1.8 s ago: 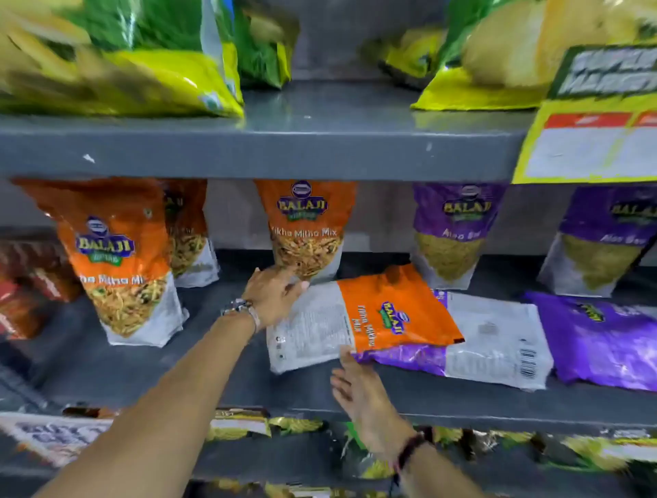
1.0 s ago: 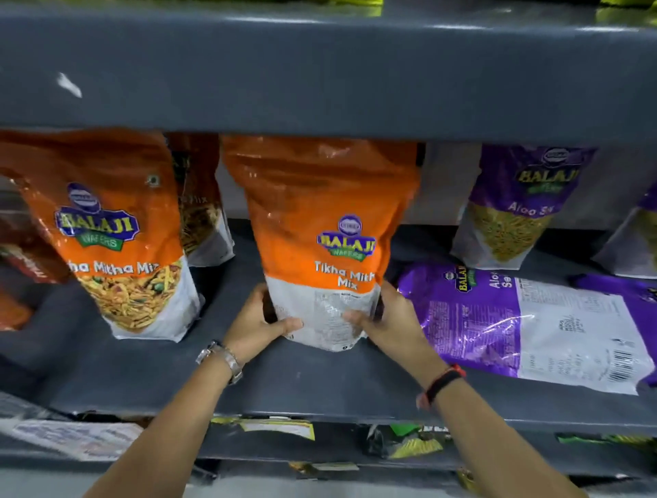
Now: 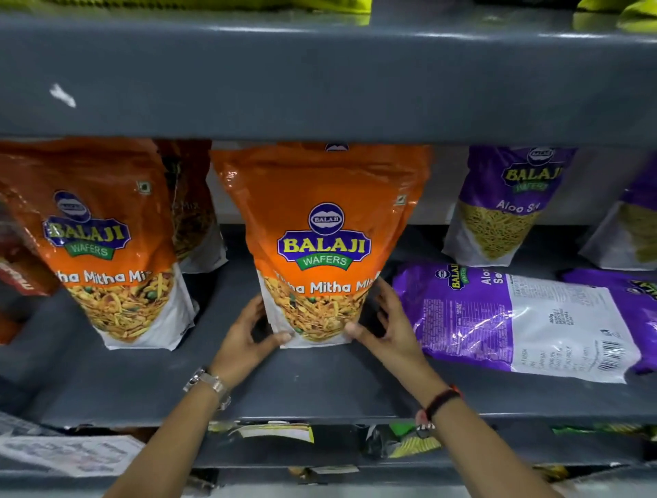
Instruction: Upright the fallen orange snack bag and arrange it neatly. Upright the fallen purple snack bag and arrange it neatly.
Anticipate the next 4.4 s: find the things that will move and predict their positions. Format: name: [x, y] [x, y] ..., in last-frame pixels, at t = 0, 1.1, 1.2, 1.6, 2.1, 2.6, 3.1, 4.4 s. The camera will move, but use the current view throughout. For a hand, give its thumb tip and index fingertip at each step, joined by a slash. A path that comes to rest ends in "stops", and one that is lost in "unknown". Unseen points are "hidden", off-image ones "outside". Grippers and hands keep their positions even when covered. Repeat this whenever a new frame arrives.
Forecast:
purple Aloo Sev bag: [513, 320] [480, 319] [482, 318] [523, 255] [514, 253] [533, 256] [503, 255] [518, 250]
purple Aloo Sev bag: [628, 303] [628, 303] [628, 303] [628, 303] [628, 303] [628, 303] [628, 303] outside
left hand: [292, 334]/[282, 293] [495, 345]/[498, 342] [486, 343]/[491, 338] [523, 261]/[554, 262] [526, 334]/[475, 283] [572, 357]/[505, 290] [513, 331]/[463, 292] outside
right hand: [341, 322]/[363, 277] [560, 290]/[548, 280] [563, 296]/[554, 294] [572, 326]/[567, 293] [555, 340]/[548, 292] [604, 302]/[537, 280] [529, 326]/[535, 282] outside

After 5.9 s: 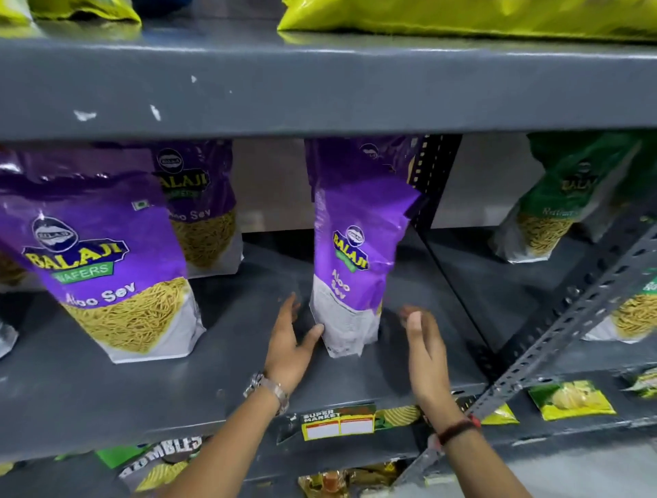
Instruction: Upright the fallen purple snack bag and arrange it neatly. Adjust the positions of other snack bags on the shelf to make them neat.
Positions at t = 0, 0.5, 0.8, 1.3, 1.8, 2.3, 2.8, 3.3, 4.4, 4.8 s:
orange Balaji snack bag: [6, 339] [6, 339] [6, 339] [6, 339] [6, 339] [6, 339] [6, 339] [6, 339] [6, 339] outside
purple Aloo Sev bag: [97, 259] [97, 259] [97, 259] [97, 259] [97, 259] [97, 259] [117, 267] [154, 272] [170, 274] [170, 274]
purple Aloo Sev bag: [354, 262] [350, 259] [356, 248] [376, 252] [392, 255] stops
left hand: [323, 327]/[298, 292] [357, 341]/[321, 283] [330, 330]/[312, 285] [350, 345]/[329, 317] [359, 345]/[333, 313] [247, 352]/[230, 330] [124, 361]/[116, 318] [166, 369]/[146, 338] outside outside
right hand: [416, 313]/[396, 308] [419, 304]/[404, 286] [380, 304]/[384, 283] [386, 339]/[395, 305] [402, 344]/[414, 308] [321, 366]/[328, 352] [161, 357]/[191, 313] [201, 369]/[228, 327] [8, 386]/[35, 348] outside/[1, 333]

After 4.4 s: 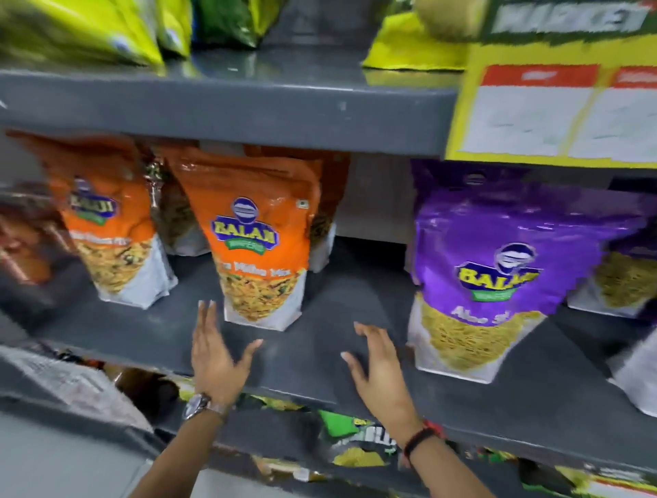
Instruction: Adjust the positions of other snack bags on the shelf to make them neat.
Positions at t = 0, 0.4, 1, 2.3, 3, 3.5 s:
orange Balaji snack bag: [251, 241] [260, 245] [276, 258] [281, 259] stops
left hand: [264, 333]/[216, 303] [240, 321]/[235, 286] [251, 335]/[238, 298] [98, 293]/[81, 266] [112, 317]/[96, 273] [111, 317]/[101, 275]
right hand: [341, 349]/[352, 322] [255, 330]/[294, 298] [271, 344]/[302, 313] [114, 313]/[179, 274] [114, 322]/[156, 282] [118, 319]/[158, 281]

